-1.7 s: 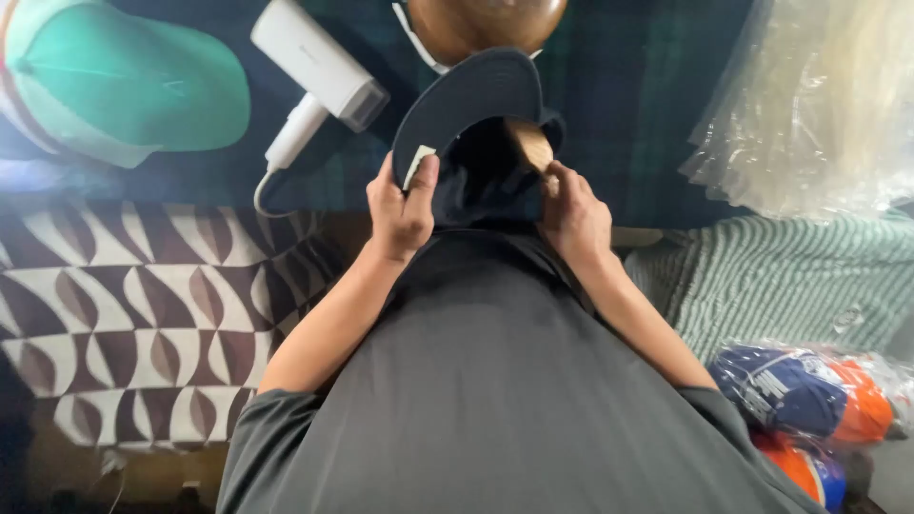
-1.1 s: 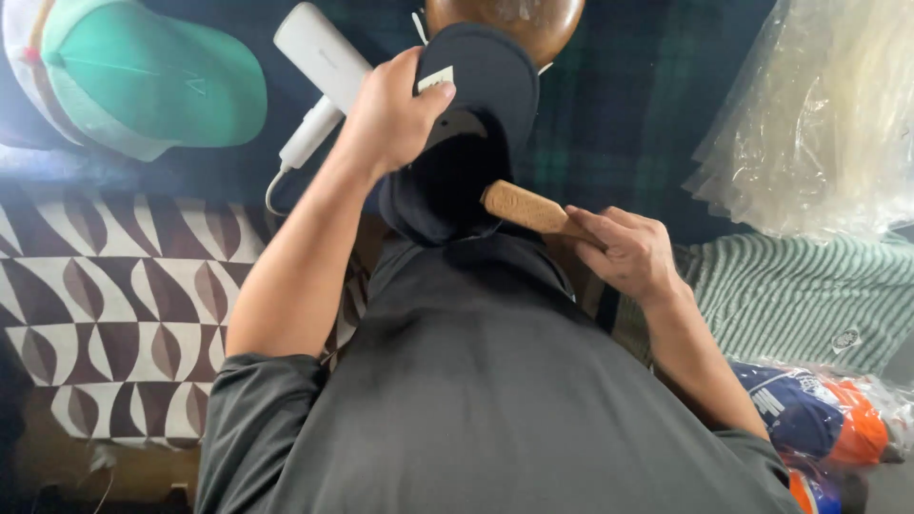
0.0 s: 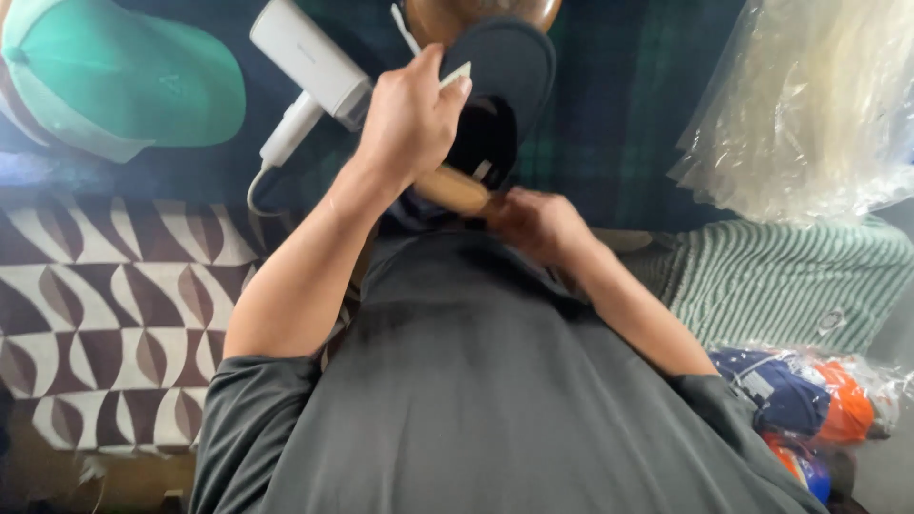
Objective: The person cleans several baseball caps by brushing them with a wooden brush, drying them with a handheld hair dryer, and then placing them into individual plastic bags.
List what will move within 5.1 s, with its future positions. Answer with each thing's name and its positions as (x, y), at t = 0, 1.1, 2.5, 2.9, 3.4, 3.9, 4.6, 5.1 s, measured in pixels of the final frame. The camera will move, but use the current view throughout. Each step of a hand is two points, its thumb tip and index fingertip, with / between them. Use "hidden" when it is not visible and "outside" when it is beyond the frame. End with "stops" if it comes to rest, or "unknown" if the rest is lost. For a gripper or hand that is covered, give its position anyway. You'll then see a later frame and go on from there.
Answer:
black baseball cap with logo: (483, 114) (495, 153) (480, 144) (473, 150) (464, 184) (455, 189) (455, 113) (520, 91)
wooden brush: (464, 196) (563, 83) (534, 128) (507, 144) (499, 155) (544, 98) (621, 65) (499, 158)
left hand: (462, 78)/(441, 85) (445, 192)/(437, 145) (426, 179)/(421, 173) (439, 153)/(431, 135) (456, 127)/(459, 107) (475, 140)/(455, 142) (416, 104)/(410, 73) (486, 98)/(471, 71)
right hand: (494, 223)/(505, 221) (546, 122)/(557, 112) (549, 173)/(550, 146) (526, 185)/(528, 191) (523, 188)/(521, 164) (525, 152)/(548, 103) (594, 115)/(596, 131) (518, 188)/(512, 156)

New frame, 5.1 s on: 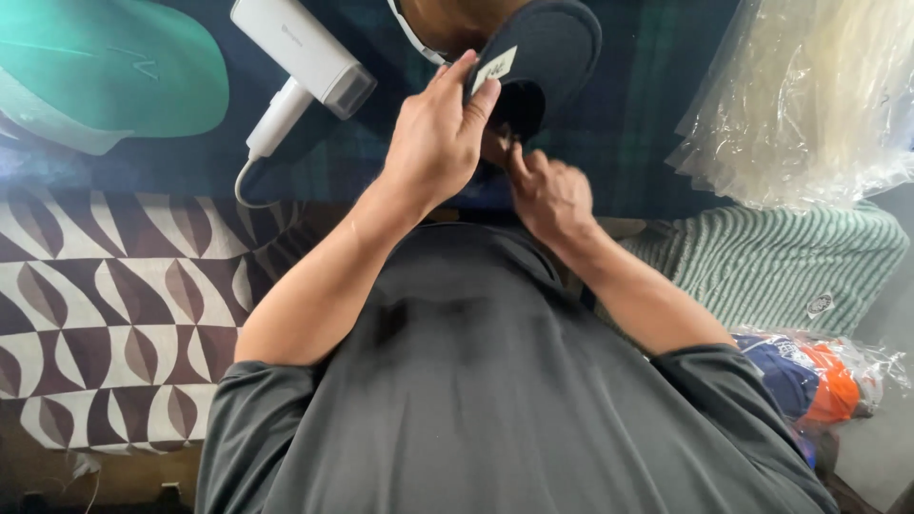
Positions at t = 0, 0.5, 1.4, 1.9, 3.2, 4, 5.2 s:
black baseball cap with logo: (526, 79) (468, 101) (464, 145) (510, 152) (481, 152) (509, 149) (471, 134)
wooden brush: (500, 147) (461, 213) (588, 115) (624, 124) (641, 109) (512, 170) (627, 68)
left hand: (491, 86)/(474, 56) (407, 96)/(407, 94) (415, 168)/(411, 141) (470, 200)/(478, 186) (424, 178)/(414, 142) (431, 182)/(434, 140) (400, 180)/(395, 138)
right hand: (519, 178)/(514, 144) (490, 239)/(493, 224) (574, 163)/(591, 152) (643, 152)/(602, 168) (641, 152)/(648, 150) (538, 200)/(548, 194) (611, 98)/(623, 99)

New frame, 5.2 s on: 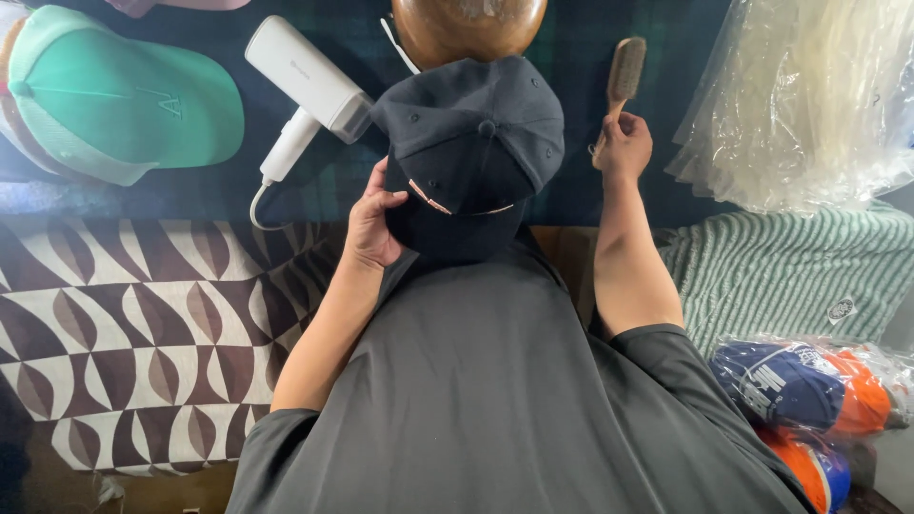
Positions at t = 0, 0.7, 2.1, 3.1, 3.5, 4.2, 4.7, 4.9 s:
black baseball cap with logo: (468, 154) (477, 160) (463, 174) (452, 189) (470, 165) (459, 170) (466, 169) (466, 172)
white curved cardboard cap insert: (404, 54) (404, 54) (625, 116) (413, 159) (407, 155) (427, 132) (450, 143) (452, 146)
left hand: (404, 200)/(398, 161) (380, 192)/(417, 168) (428, 219)/(408, 226) (405, 193)/(381, 166) (416, 142)/(399, 157) (419, 157)/(428, 148) (425, 159)/(438, 150) (430, 151)/(439, 149)
right hand: (608, 115)/(621, 115) (538, 201)/(548, 158) (710, 183)/(727, 195) (525, 155)/(498, 140) (493, 159)/(534, 74) (479, 142)/(471, 137) (503, 153)/(481, 146) (499, 148)/(472, 134)

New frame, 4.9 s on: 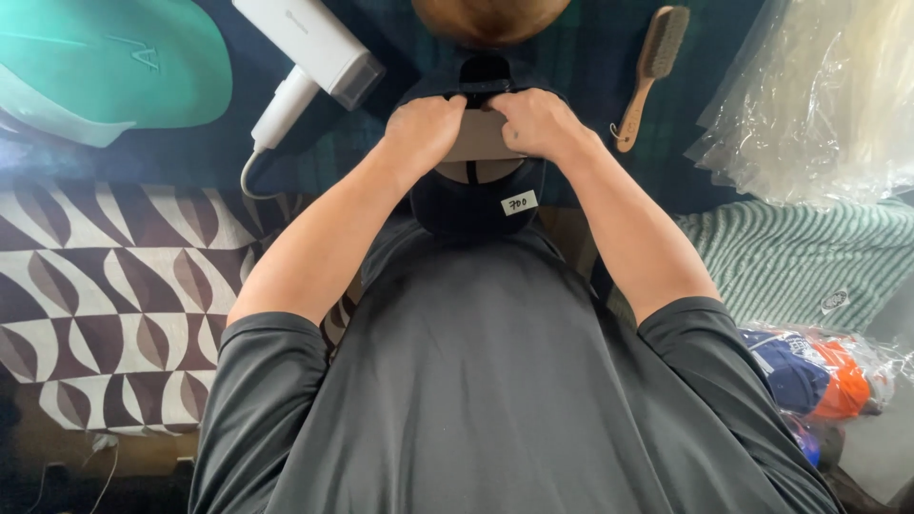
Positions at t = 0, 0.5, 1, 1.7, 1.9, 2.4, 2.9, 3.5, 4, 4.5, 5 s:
white curved cardboard cap insert: (480, 137) (474, 138) (490, 128) (494, 128) (495, 127) (493, 127) (487, 142) (497, 136) (490, 146) stops
left hand: (440, 123)/(449, 121) (452, 120)/(454, 116) (433, 132)/(443, 121) (434, 156)/(458, 110) (428, 141)/(466, 98) (429, 135)/(470, 90) (437, 133)/(452, 134) (480, 139)/(480, 130) (465, 134)/(467, 120) (468, 137)/(470, 118) (453, 150)/(469, 121)
right hand: (516, 125)/(487, 106) (495, 122)/(495, 126) (464, 182)/(451, 173) (454, 181)/(454, 176) (455, 180)/(455, 171) (446, 172)/(440, 165) (533, 153)/(542, 163) (496, 182)/(504, 179) (502, 175)/(516, 174) (524, 189)/(530, 177) (533, 160)/(538, 164)

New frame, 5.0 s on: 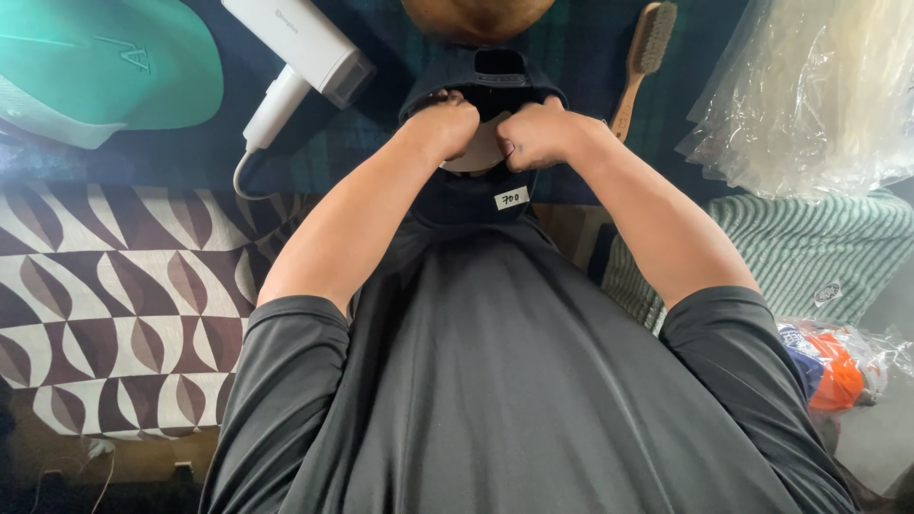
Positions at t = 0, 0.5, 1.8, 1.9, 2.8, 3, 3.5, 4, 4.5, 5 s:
black baseball cap with logo: (480, 136) (479, 136) (473, 142) (473, 141) (464, 132) (471, 138) (488, 129) (529, 150) outside outside
white curved cardboard cap insert: (483, 147) (482, 154) (471, 161) (473, 162) (475, 145) (443, 158) (461, 159) hidden hidden hidden
left hand: (448, 146)/(464, 117) (460, 178)/(452, 142) (438, 127)/(438, 136) (450, 118)/(449, 124) (432, 169)/(384, 121) (430, 168)/(385, 124) (449, 179)/(415, 122) (393, 133)/(402, 99) outside outside
right hand: (528, 154)/(533, 158) (514, 159)/(514, 159) (494, 146)/(503, 140) (497, 141)/(503, 133) (432, 155)/(436, 152) (461, 154)/(463, 139) (450, 185)/(459, 125) (561, 202)/(567, 167) outside outside

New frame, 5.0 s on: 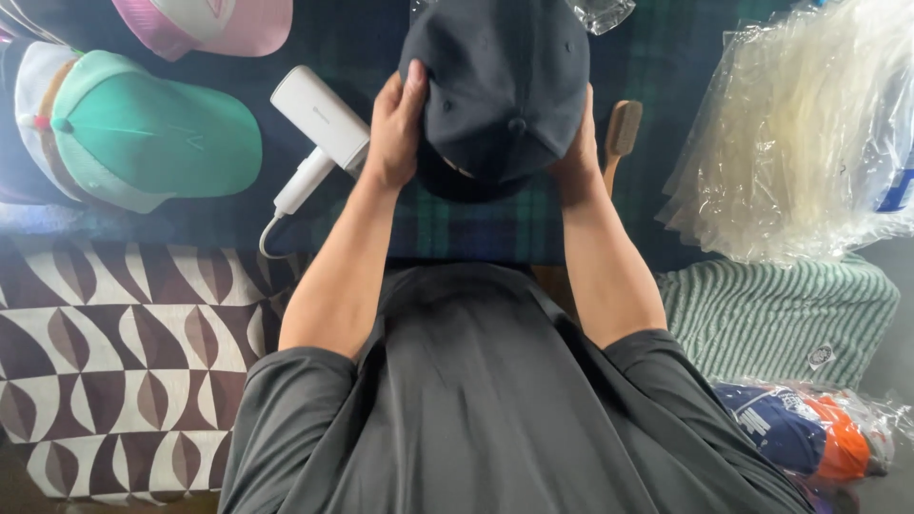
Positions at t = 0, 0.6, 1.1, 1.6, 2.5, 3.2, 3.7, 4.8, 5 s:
black baseball cap with logo: (497, 93) (482, 195) (473, 208) (475, 218) (477, 166) (477, 165) (478, 174) (476, 165) (471, 159)
left hand: (417, 67)/(443, 69) (408, 131)/(416, 121) (391, 127)/(408, 145) (415, 135)/(420, 150) (420, 86)/(431, 72) (417, 206)/(403, 178) (425, 129)/(427, 92) (412, 203)/(413, 189) (413, 203)/(411, 191)
right hand: (565, 64)/(532, 69) (554, 131)/(542, 155) (507, 190)/(511, 166) (515, 181)/(523, 172) (540, 61)/(510, 69) (528, 210)/(540, 190) (554, 130)/(552, 99) (530, 192)/(541, 158) (528, 188)/(540, 152)

